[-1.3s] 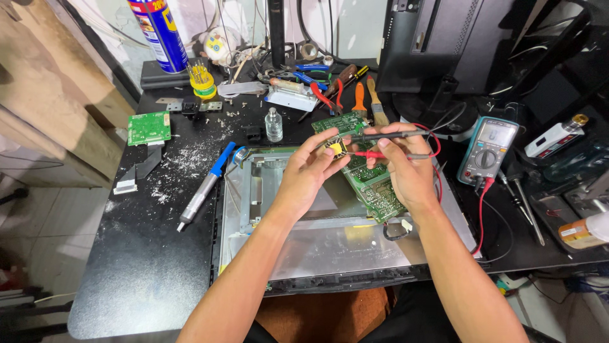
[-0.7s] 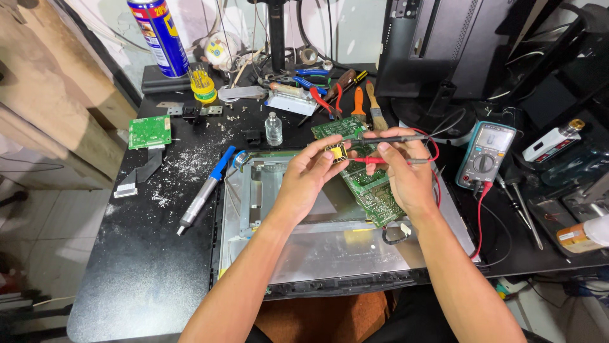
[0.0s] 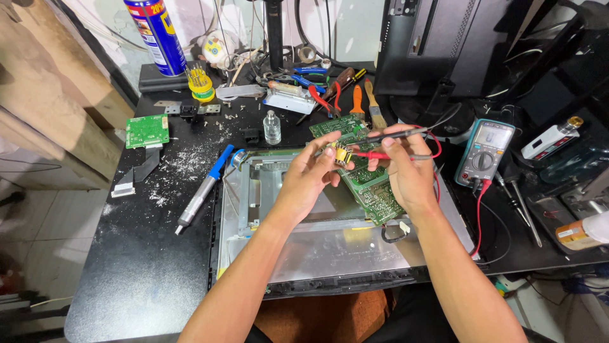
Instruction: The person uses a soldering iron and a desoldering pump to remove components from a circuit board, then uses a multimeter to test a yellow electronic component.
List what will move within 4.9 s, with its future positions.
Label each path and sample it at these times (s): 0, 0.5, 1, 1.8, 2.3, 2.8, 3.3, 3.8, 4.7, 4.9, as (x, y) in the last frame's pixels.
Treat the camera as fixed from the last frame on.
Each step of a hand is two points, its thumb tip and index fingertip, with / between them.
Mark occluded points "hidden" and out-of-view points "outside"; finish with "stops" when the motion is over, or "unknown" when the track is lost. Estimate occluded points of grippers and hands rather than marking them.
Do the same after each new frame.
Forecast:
small yellow transformer component: (342, 155) (335, 155) (335, 157) (329, 157) (328, 157) (322, 163) stops
left hand: (330, 149)/(343, 134) (322, 142)/(343, 136) (323, 140)/(345, 141) (313, 138)/(339, 144) (313, 138)/(338, 146) (312, 139)/(334, 151) (347, 172)/(341, 167) stops
right hand: (388, 141)/(387, 132) (386, 144)/(386, 135) (379, 145)/(378, 142) (389, 142)/(388, 135) (392, 139)/(389, 130) (387, 141)/(383, 132) (376, 160)/(369, 136) (462, 147)/(461, 134) (474, 153)/(521, 135) (475, 153)/(522, 136)

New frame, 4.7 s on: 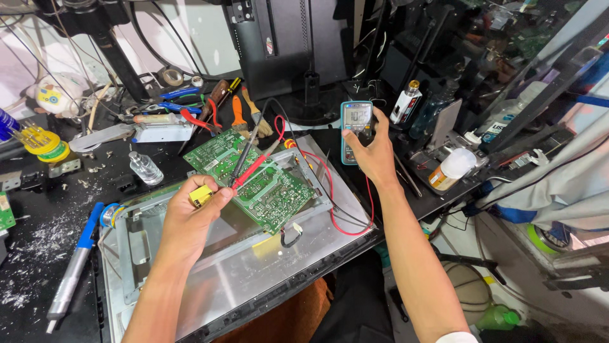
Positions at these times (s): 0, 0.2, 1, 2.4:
right hand: (344, 134)/(374, 106) (345, 133)/(376, 107) (353, 173)/(375, 116) (357, 156)/(367, 143)

